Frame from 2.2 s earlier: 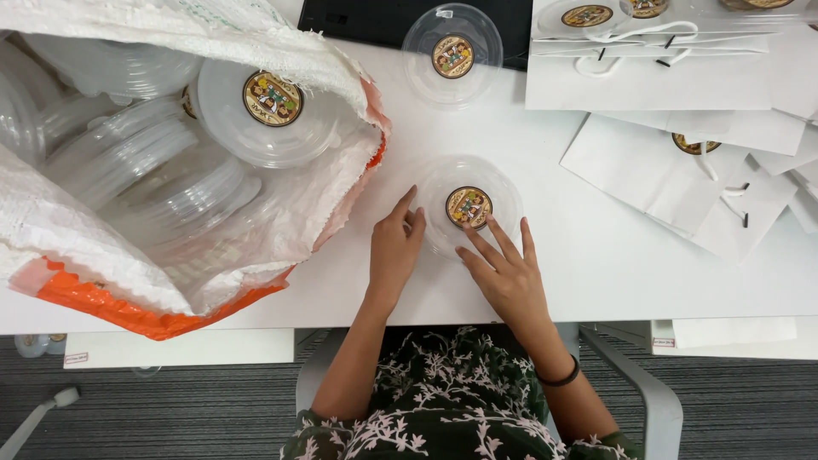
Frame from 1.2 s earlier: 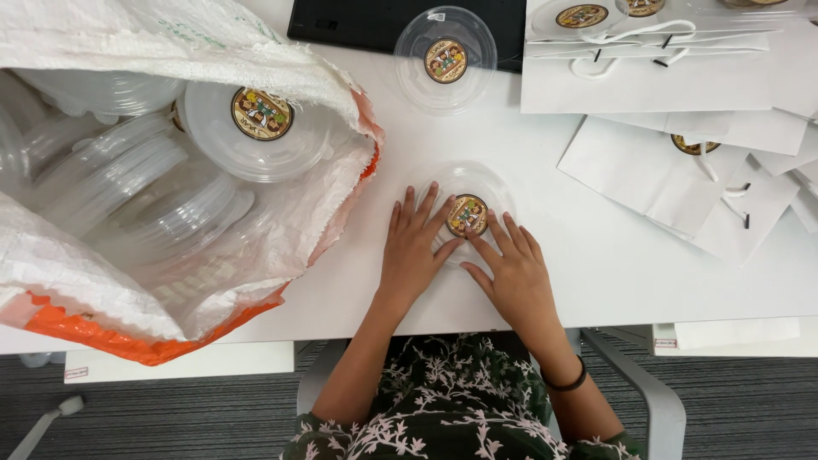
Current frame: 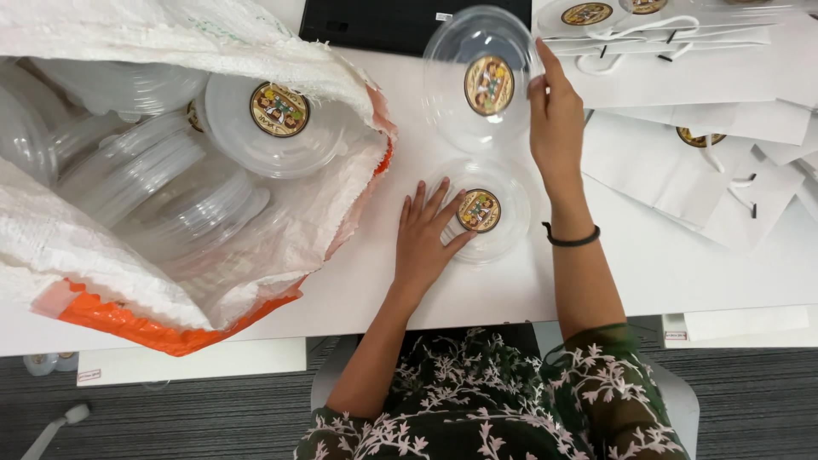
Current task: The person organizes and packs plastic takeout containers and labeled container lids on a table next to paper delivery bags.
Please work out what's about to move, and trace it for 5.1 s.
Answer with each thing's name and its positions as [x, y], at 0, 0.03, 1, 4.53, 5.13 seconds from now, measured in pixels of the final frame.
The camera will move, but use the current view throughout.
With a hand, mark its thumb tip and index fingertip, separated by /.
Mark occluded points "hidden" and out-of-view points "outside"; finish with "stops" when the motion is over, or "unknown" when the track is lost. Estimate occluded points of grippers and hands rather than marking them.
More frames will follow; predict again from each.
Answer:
clear round labeled lid: [484, 82] [488, 94] [480, 210] stops
clear round labeled lid: hidden hidden hidden [747, 55] [483, 46]
left hand: [475, 236]/[464, 192] [475, 236]/[463, 192] [454, 217]/[442, 181] [489, 247]/[472, 192] [487, 246]/[470, 191]
right hand: [538, 84]/[545, 42] [540, 90]/[545, 50] [513, 178]/[509, 166] [758, 115]/[788, 69] [499, 101]/[504, 79]

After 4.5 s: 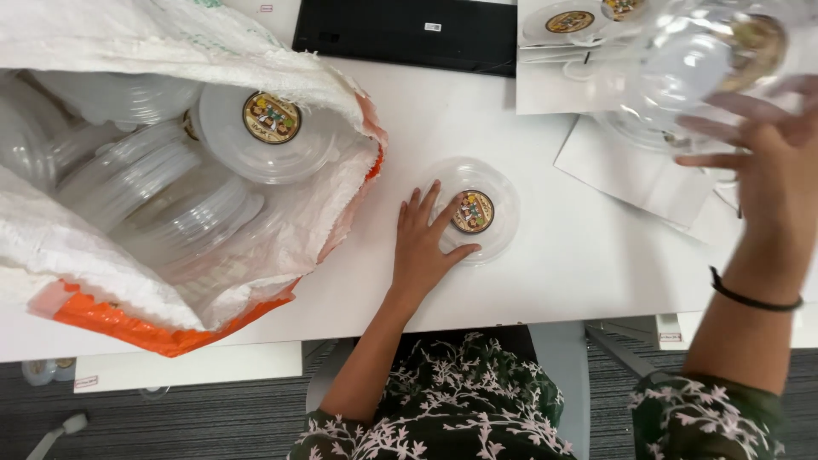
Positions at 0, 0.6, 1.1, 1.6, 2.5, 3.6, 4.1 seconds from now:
clear round labeled lid: [716, 61] [468, 55] [555, 30] [493, 217] [470, 220] [470, 234] [467, 235]
left hand: [478, 249]/[460, 195] [476, 248]/[459, 195] [478, 248]/[462, 193] [473, 250]/[437, 187] [426, 217]/[422, 190] [444, 223]/[427, 202] [441, 231]/[420, 203]
right hand: [729, 118]/[754, 74] [486, 108]/[490, 86] [588, 60]/[600, 47] [539, 203]/[536, 187] [515, 209]/[516, 191] [515, 218]/[517, 199] [485, 246]/[502, 192]

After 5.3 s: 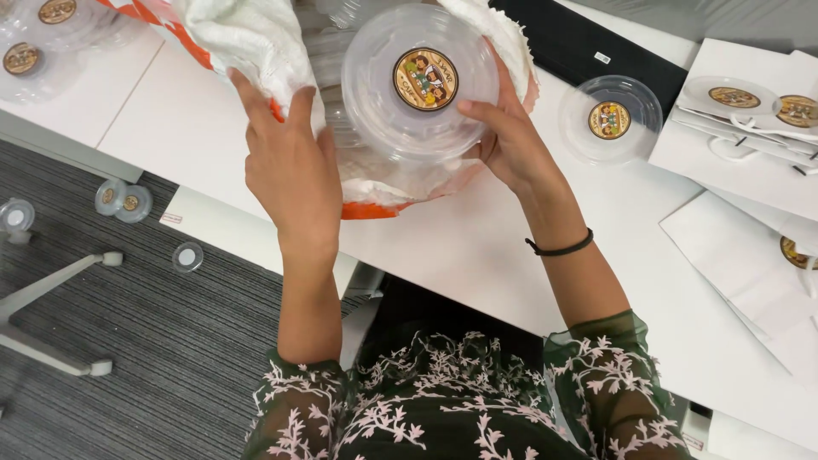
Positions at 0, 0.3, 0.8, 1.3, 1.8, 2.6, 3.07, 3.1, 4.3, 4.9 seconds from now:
clear round labeled lid: [423, 80] [395, 91] [264, 3] hidden hidden hidden hidden hidden hidden hidden
clear round labeled lid: [610, 120] [610, 120] [610, 120] [610, 120] [610, 120] [604, 116] [567, 196] [564, 201] [599, 209] [599, 209]
small clear labeled lid: [731, 97] [731, 97] [731, 97] [731, 97] [731, 97] [731, 97] [731, 97] [731, 97] [673, 94] [578, 180]
white and orange woven sack: [351, 83] [343, 67] [341, 63] [339, 67] [330, 66] [361, 81] stops
left hand: [329, 133]/[308, 84] [257, 123]/[230, 54] [250, 124]/[204, 58] [247, 125]/[199, 55] [249, 122]/[208, 53] [528, 204]/[558, 192] [536, 214]/[548, 188] [535, 216]/[547, 192] [546, 252]/[560, 194] [551, 241]/[555, 189]
right hand: [466, 105]/[485, 41] [437, 111]/[455, 41] outside outside [220, 40]/outside [583, 171]/[595, 139] [560, 242]/[567, 238] [557, 248]/[565, 244] [715, 98]/[727, 97] outside

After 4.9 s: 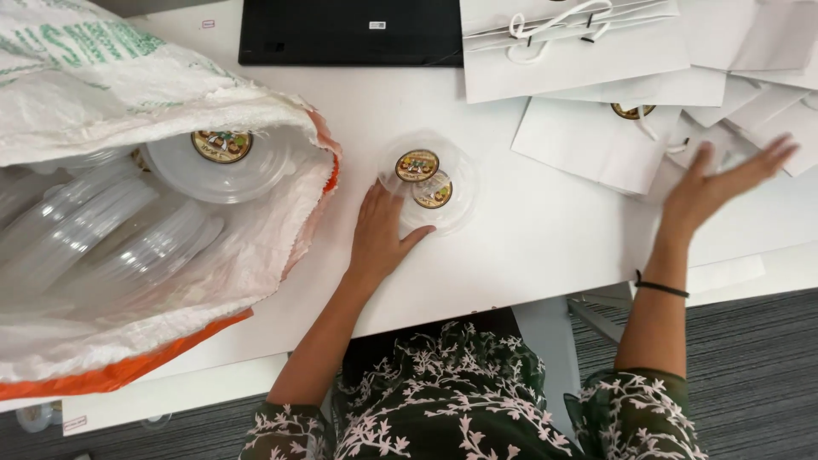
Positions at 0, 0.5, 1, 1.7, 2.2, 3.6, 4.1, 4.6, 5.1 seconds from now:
small clear labeled lid: [417, 165] [422, 127] [367, 17] [346, 49] stops
white paper bag with sticker: [607, 147] [607, 147] [607, 147] [680, 109] [661, 55] [677, 54] [707, 87] [655, 141] [580, 185]
loose white paper bags: [771, 112] [797, 128] outside outside outside outside outside [729, 243] [729, 243]
bunch of clear labeled lids: hidden hidden hidden hidden [745, 124] [675, 129] [541, 175] [462, 157] [434, 176]
left hand: [433, 227]/[407, 180] [411, 154]/[407, 155] [408, 61]/[354, 28] [636, 92]/[714, 83] [705, 33]/outside [707, 62]/[787, 13] [702, 88]/[775, 61] [636, 160]/[681, 138] [520, 218]/[534, 182]
right hand: [707, 150]/[790, 151] outside outside outside [755, 145]/[774, 134] [725, 114]/[741, 106] [584, 173]/[605, 146] [497, 153]/[518, 133] [468, 166]/[476, 137]

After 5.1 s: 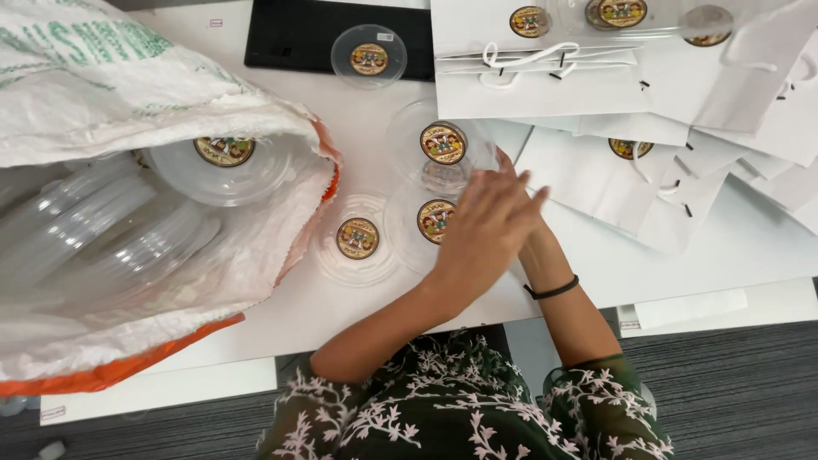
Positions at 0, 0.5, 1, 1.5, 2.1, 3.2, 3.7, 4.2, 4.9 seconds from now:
white paper bag with sticker: [617, 183] [617, 183] [617, 183] [553, 205] [576, 176] [554, 184] stops
loose white paper bags: [760, 156] [760, 156] [760, 156] [760, 156] [743, 246] hidden [766, 224] [765, 226] [765, 208]
bunch of clear labeled lids: [441, 179] [450, 166] [443, 171] [438, 171] [438, 172] [437, 175] [442, 171] [437, 170] [435, 221]
left hand: [526, 223]/[542, 189] [406, 164]/[377, 145] [415, 168]/[403, 159] [408, 167]/[398, 155] [408, 169]/[400, 159] [411, 170]/[401, 159] [412, 169]/[405, 159] [407, 169]/[406, 161] [405, 217]/[410, 203]
right hand: [476, 171]/[484, 142] [484, 153]/[498, 121] [526, 205]/[566, 168] [506, 249]/[544, 207] [606, 212]/[654, 182] unknown

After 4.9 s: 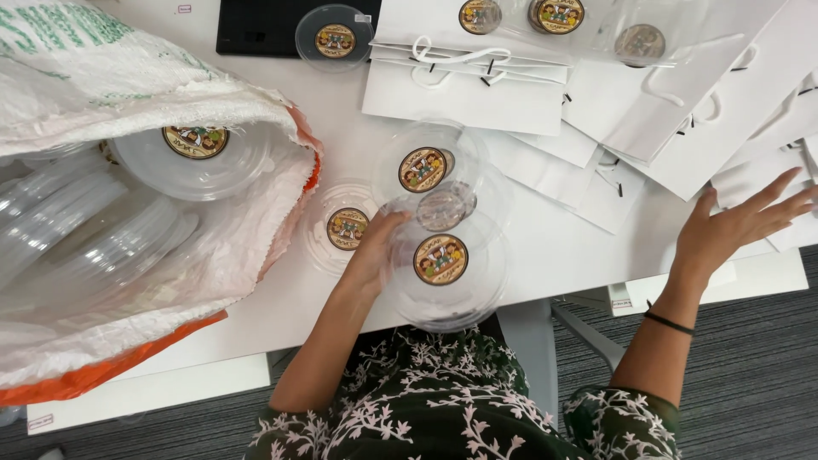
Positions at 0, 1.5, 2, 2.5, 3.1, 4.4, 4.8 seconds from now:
loose white paper bags: [763, 198] [773, 184] [776, 187] [779, 206] [768, 218] [743, 223] [743, 223]
bunch of clear labeled lids: [437, 217] [381, 79] [378, 78] [378, 77] [377, 79] [390, 110] [393, 114]
left hand: [407, 213]/[411, 200] [350, 85]/[324, 76] [350, 85]/[328, 77] [349, 81]/[315, 80] [349, 83]/[313, 78] [387, 103]/[379, 71] [378, 101]/[382, 81]
right hand: [707, 207]/[781, 187] [767, 187]/[817, 204] outside outside [802, 249]/outside [510, 193]/[507, 172] [515, 196]/[502, 174]

